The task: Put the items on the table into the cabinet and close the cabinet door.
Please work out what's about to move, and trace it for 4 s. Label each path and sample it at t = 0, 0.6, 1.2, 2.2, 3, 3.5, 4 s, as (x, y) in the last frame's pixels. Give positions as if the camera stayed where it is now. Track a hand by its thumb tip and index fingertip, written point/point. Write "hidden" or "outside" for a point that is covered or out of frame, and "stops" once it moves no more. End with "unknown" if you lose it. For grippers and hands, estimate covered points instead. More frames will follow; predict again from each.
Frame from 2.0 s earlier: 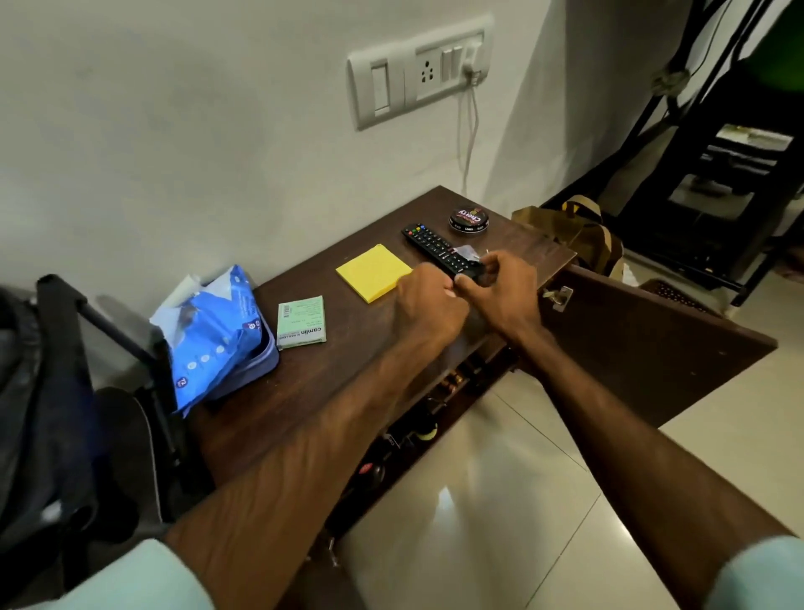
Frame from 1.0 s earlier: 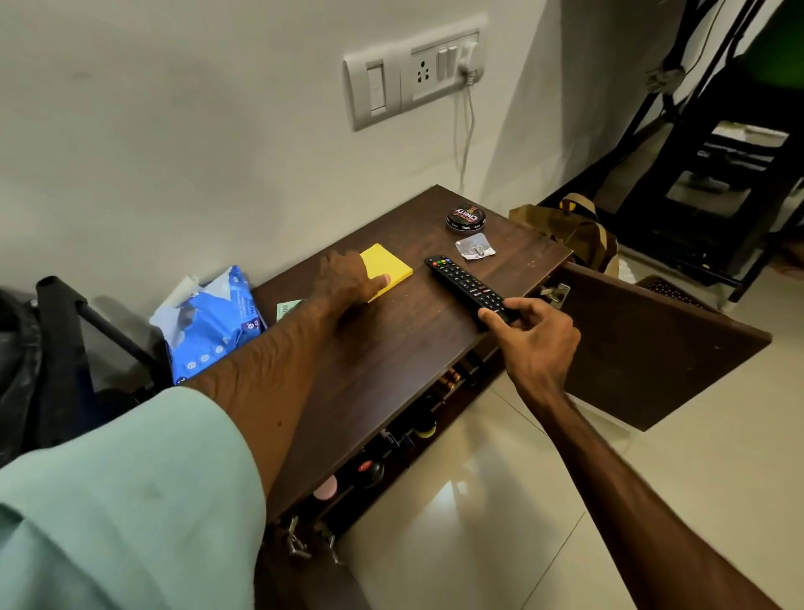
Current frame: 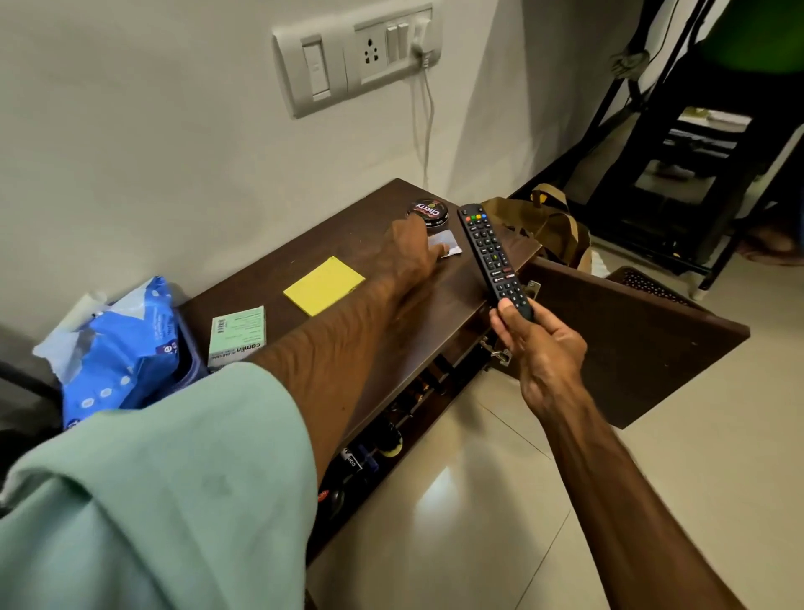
black remote control: (494, 259) (555, 324) (474, 346) hidden hidden (467, 344) (467, 344)
yellow sticky note pad: (324, 285) (324, 285) (324, 285) (324, 285) (324, 285) (324, 285) (354, 288)
silver blister pack: (445, 244) (461, 259) (468, 307) (508, 337) hidden hidden hidden
round black shoe polish tin: (428, 211) (428, 211) (428, 211) (428, 211) (428, 211) (428, 211) (410, 237)
left hand: (447, 245)/(421, 240) (461, 261)/(443, 250) (475, 314)/(463, 300) (491, 340)/(503, 330) (468, 321)/(461, 309) (387, 290)/(388, 291) (359, 296)/(314, 261)
right hand: (502, 308)/(514, 298) (556, 376)/(577, 363) (473, 360)/(488, 350) (517, 341)/(511, 332) (496, 325)/(502, 325) (454, 243)/(449, 229) (398, 246)/(411, 227)

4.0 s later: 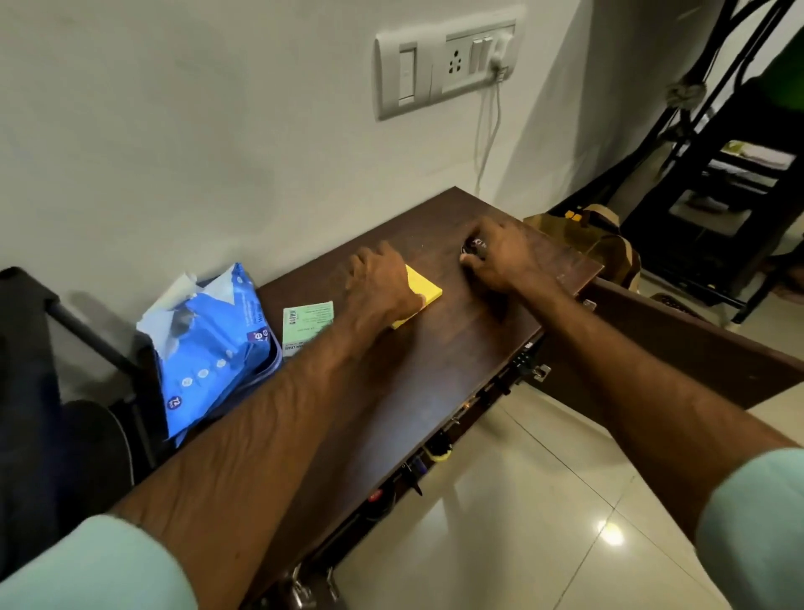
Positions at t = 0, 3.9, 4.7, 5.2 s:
yellow sticky note pad: (413, 292) (359, 543) stops
round black shoe polish tin: (475, 247) (399, 498) (399, 498) hidden
small light green box: (306, 326) (352, 387) hidden hidden
left hand: (425, 300)/(381, 261) (347, 438)/(336, 405) (399, 451)/(404, 433) (418, 441)/(410, 415)
right hand: (463, 255)/(476, 237) (350, 372)/(378, 373) unknown

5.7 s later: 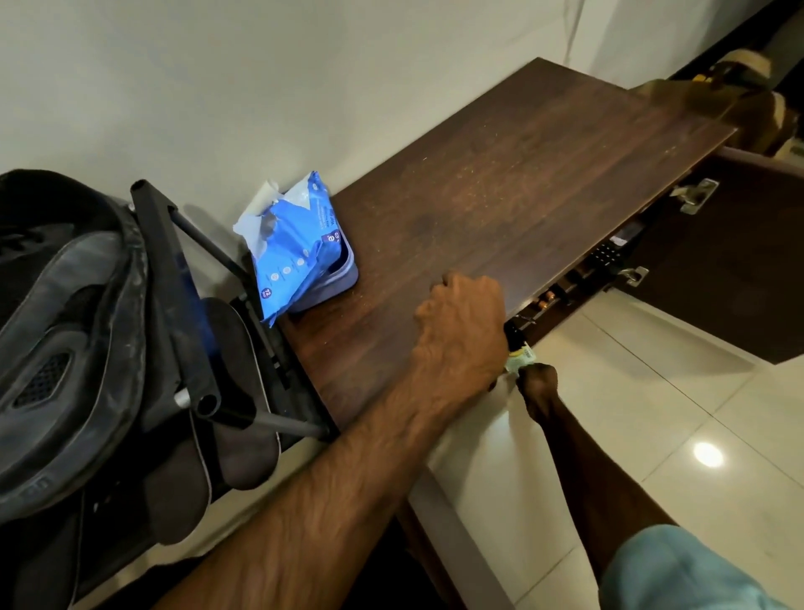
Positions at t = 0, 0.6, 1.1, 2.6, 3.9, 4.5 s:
small light green box: (519, 360) (508, 411) (481, 544) hidden hidden hidden
dark brown cabinet door: (741, 258) (741, 258) (741, 258) (741, 258) (766, 273) (608, 283)
dark brown cabinet door: (455, 543) (455, 543) (504, 555) (481, 395) (475, 422) (475, 422)
left hand: (488, 320)/(479, 298) (459, 404)/(482, 380) (391, 519)/(406, 484) (482, 359)/(476, 315) (575, 329)/(595, 297) (559, 317)/(577, 289)
right hand: (521, 377)/(514, 376) (489, 433)/(474, 429) (416, 599)/(440, 577) (509, 350)/(499, 338) outside (637, 247)/(639, 253)

